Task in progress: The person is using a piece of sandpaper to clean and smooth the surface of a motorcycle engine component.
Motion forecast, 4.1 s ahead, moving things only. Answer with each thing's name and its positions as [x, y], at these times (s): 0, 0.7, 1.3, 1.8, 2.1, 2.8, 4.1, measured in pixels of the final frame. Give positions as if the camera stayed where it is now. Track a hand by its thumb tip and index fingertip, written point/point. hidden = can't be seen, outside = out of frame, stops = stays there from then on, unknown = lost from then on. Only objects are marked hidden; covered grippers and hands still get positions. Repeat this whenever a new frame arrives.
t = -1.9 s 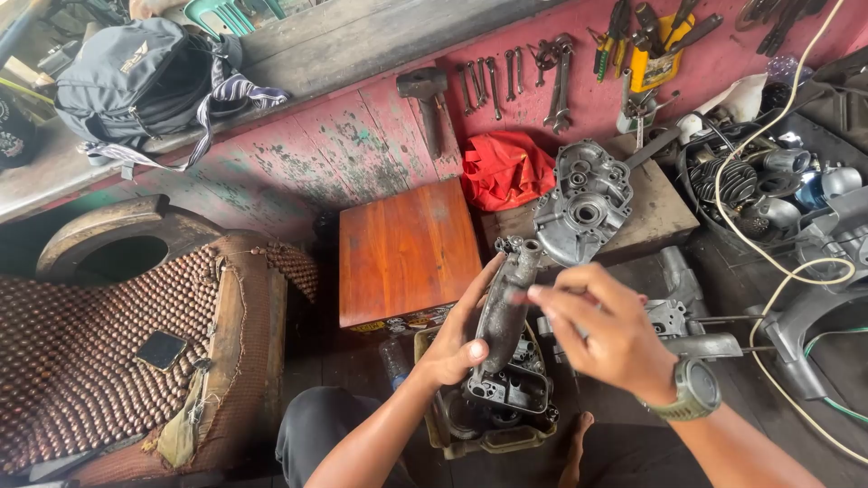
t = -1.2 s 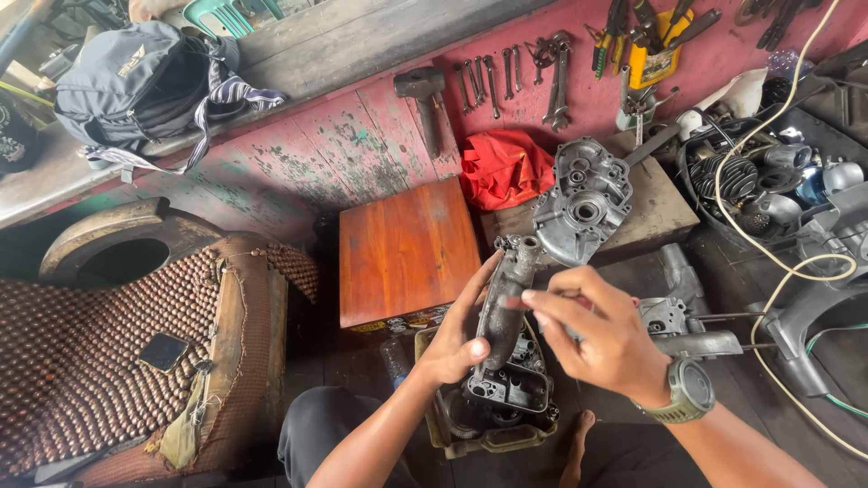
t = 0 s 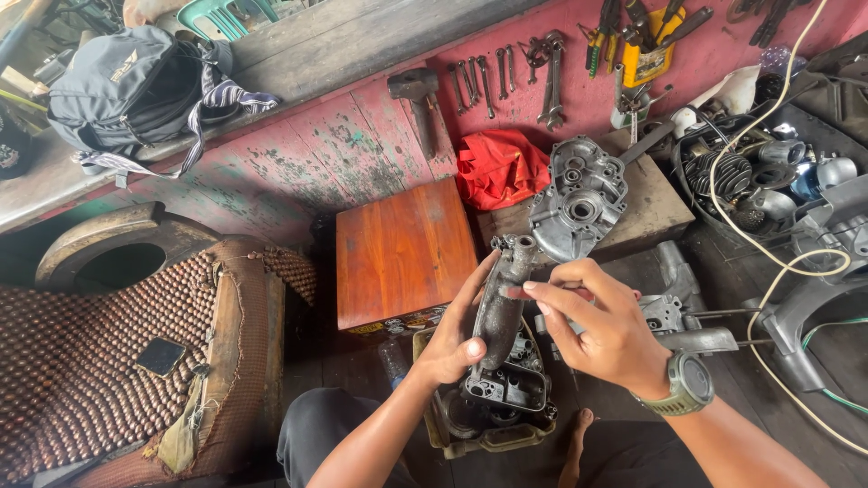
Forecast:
left hand: [481, 353]/[499, 249] [492, 340]/[509, 250] [487, 348]/[504, 246] stops

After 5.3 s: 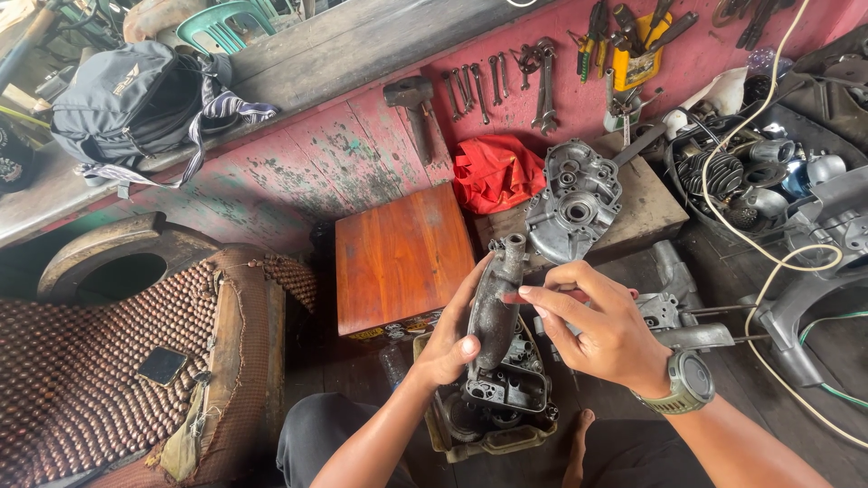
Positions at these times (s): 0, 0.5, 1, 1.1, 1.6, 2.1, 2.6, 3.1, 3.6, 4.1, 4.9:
grey metal engine cover: [496, 304] [494, 304] [492, 304] [492, 305] [485, 307] [476, 309] [474, 311] [468, 312] [468, 313] [470, 315] [457, 308]
thin reddish sanding strip: [517, 297] [514, 298] [512, 301] [509, 306] [509, 298] [499, 304] [493, 312] [495, 305] [490, 317] [496, 304] [475, 311]
left hand: [475, 351]/[496, 252] [472, 353]/[493, 253] [472, 355]/[493, 255] [471, 357]/[491, 255] [461, 358]/[484, 256] [453, 360]/[475, 258] [453, 363]/[474, 261] [443, 361]/[466, 260] [445, 364]/[468, 262] [446, 366]/[471, 263] [434, 351]/[462, 261]
right hand: [547, 303]/[525, 300] [545, 303]/[522, 301] [539, 307]/[515, 304] [541, 307]/[515, 304] [538, 304]/[515, 297] [526, 309]/[504, 306] [521, 315]/[498, 311] [525, 309]/[503, 305] [518, 321]/[496, 317] [525, 310]/[501, 306] [503, 316]/[480, 312]

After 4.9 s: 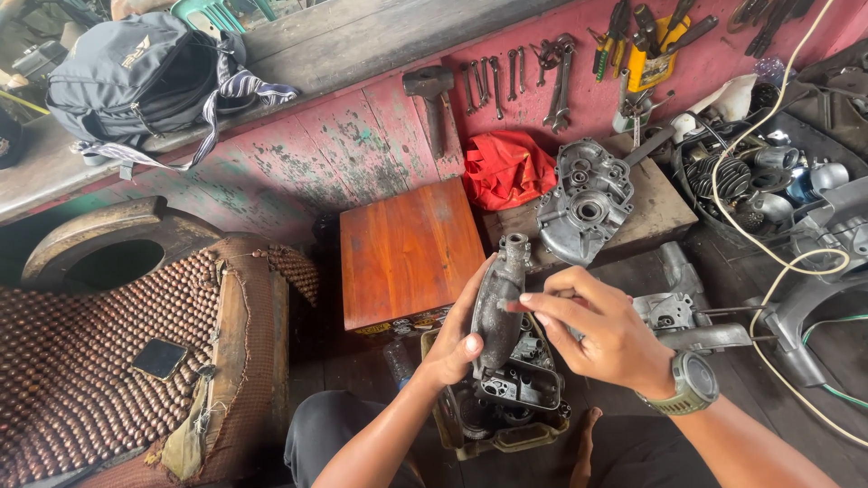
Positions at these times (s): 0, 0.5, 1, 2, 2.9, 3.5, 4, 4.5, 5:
grey metal engine cover: [499, 302] [501, 306] [497, 306] [479, 310] [478, 305] stops
thin reddish sanding strip: [518, 306] [520, 302] [516, 297] [501, 305] [490, 308] [496, 298] [496, 293] [484, 312] [494, 294]
left hand: [482, 346]/[498, 255] [483, 353]/[498, 256] [480, 353]/[495, 259] [457, 359]/[478, 257] [453, 350]/[478, 259] [462, 350]/[482, 258] [460, 348]/[482, 258] [456, 336]/[479, 252] [460, 337]/[482, 252]
right hand: [547, 312]/[524, 307] [550, 308]/[526, 304] [545, 304]/[524, 296] [530, 317]/[500, 303] [507, 315]/[490, 308] [515, 305]/[501, 304] [517, 300]/[499, 296] [503, 317]/[489, 315] [516, 302]/[495, 298]

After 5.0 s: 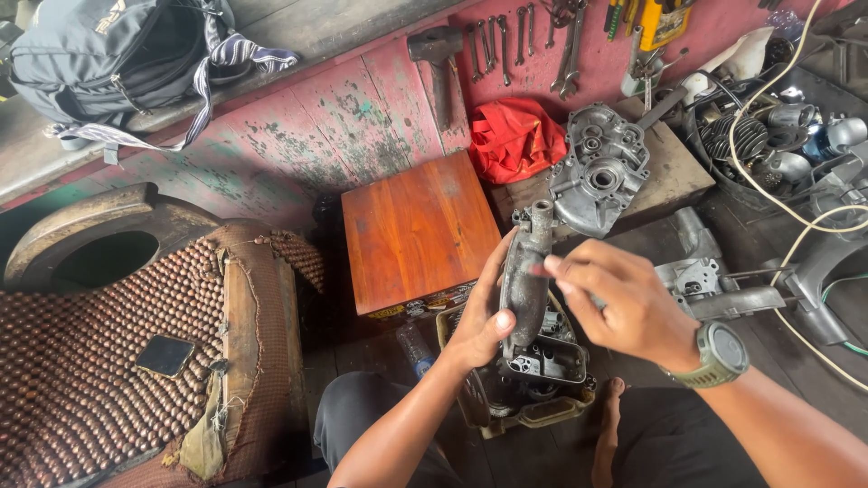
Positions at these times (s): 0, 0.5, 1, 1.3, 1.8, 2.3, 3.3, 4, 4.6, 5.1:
thin reddish sanding strip: [542, 270] [537, 277] [537, 278] [539, 271] [536, 279] [532, 288] [531, 289] [544, 263] [544, 260] [538, 274]
right hand: [566, 277]/[544, 273] [563, 284]/[543, 282] [563, 287]/[545, 284] [567, 281]/[544, 269] [562, 285]/[542, 284] [561, 293]/[536, 292] [560, 293]/[535, 290] [570, 271]/[550, 269] [572, 265]/[550, 262] [564, 282]/[541, 277]

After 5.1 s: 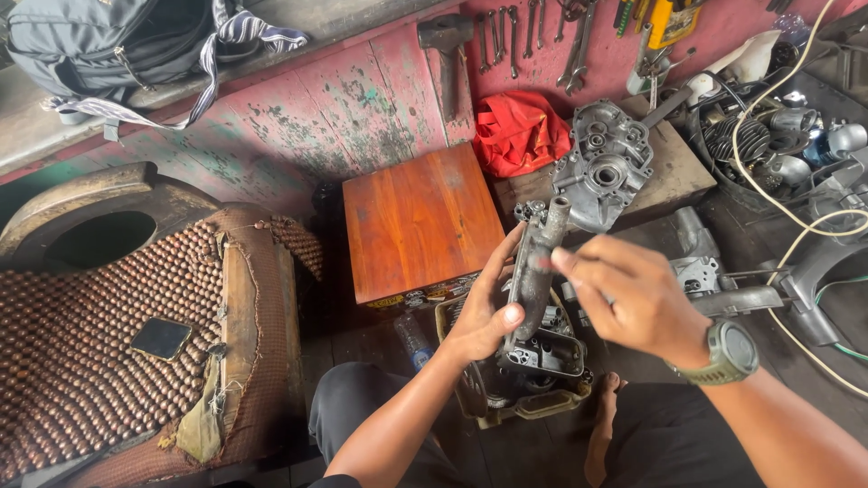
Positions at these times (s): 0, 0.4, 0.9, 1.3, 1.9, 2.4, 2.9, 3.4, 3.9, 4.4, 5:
grey metal engine cover: [536, 272] [535, 271] [534, 274] [534, 273] [535, 271] [525, 279] [532, 274] [520, 283] [503, 276] [490, 295] [480, 295]
thin reddish sanding strip: [548, 263] [548, 257] [551, 251] [538, 280] [542, 274] [539, 273] [549, 262] [540, 257] [522, 259] [496, 297] [491, 292]
left hand: [520, 314]/[523, 222] [525, 319]/[521, 223] [524, 320]/[520, 225] [526, 318]/[518, 226] [527, 309]/[519, 223] [522, 323]/[510, 231] [528, 316]/[511, 229] [525, 323]/[502, 236] [508, 313]/[486, 230] [469, 300]/[500, 249] [422, 280]/[494, 262]
right hand: [574, 272]/[552, 266] [572, 269]/[556, 267] [578, 260]/[558, 250] [561, 285]/[542, 278] [565, 280]/[547, 278] [560, 286]/[546, 271] [570, 270]/[558, 256] [567, 267]/[552, 255] [544, 271]/[533, 259] [519, 297]/[505, 300] [516, 295]/[495, 292]

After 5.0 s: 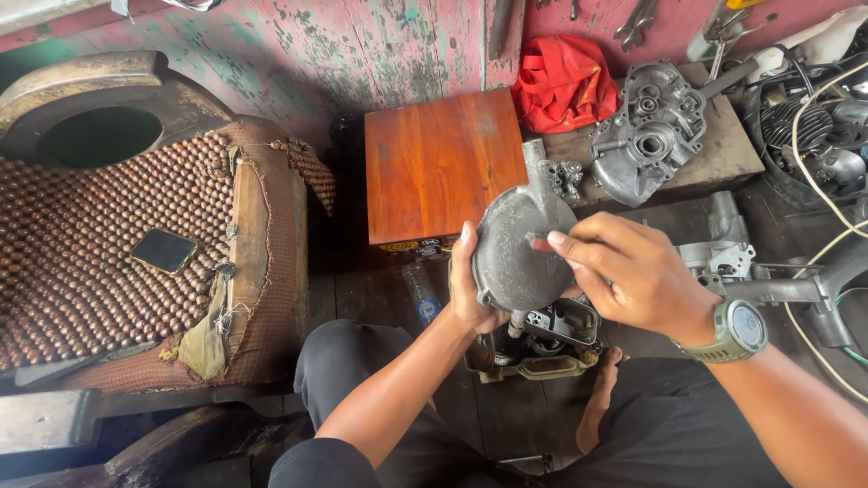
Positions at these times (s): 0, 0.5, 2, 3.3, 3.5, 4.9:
grey metal engine cover: [525, 247] [530, 248] [538, 253] [540, 257] stops
thin reddish sanding strip: [544, 244] [568, 222] [580, 218] [587, 217] [587, 223] [595, 220]
left hand: [465, 222]/[543, 214] [480, 229]/[552, 221] [492, 235]/[563, 213] [490, 236]/[563, 223] [494, 238]/[571, 223] [487, 237]/[563, 220]
right hand: [572, 251]/[548, 244] [598, 231]/[579, 215] [609, 213]/[590, 210] [607, 220]/[597, 206] [607, 229]/[596, 212] [605, 231]/[593, 217]

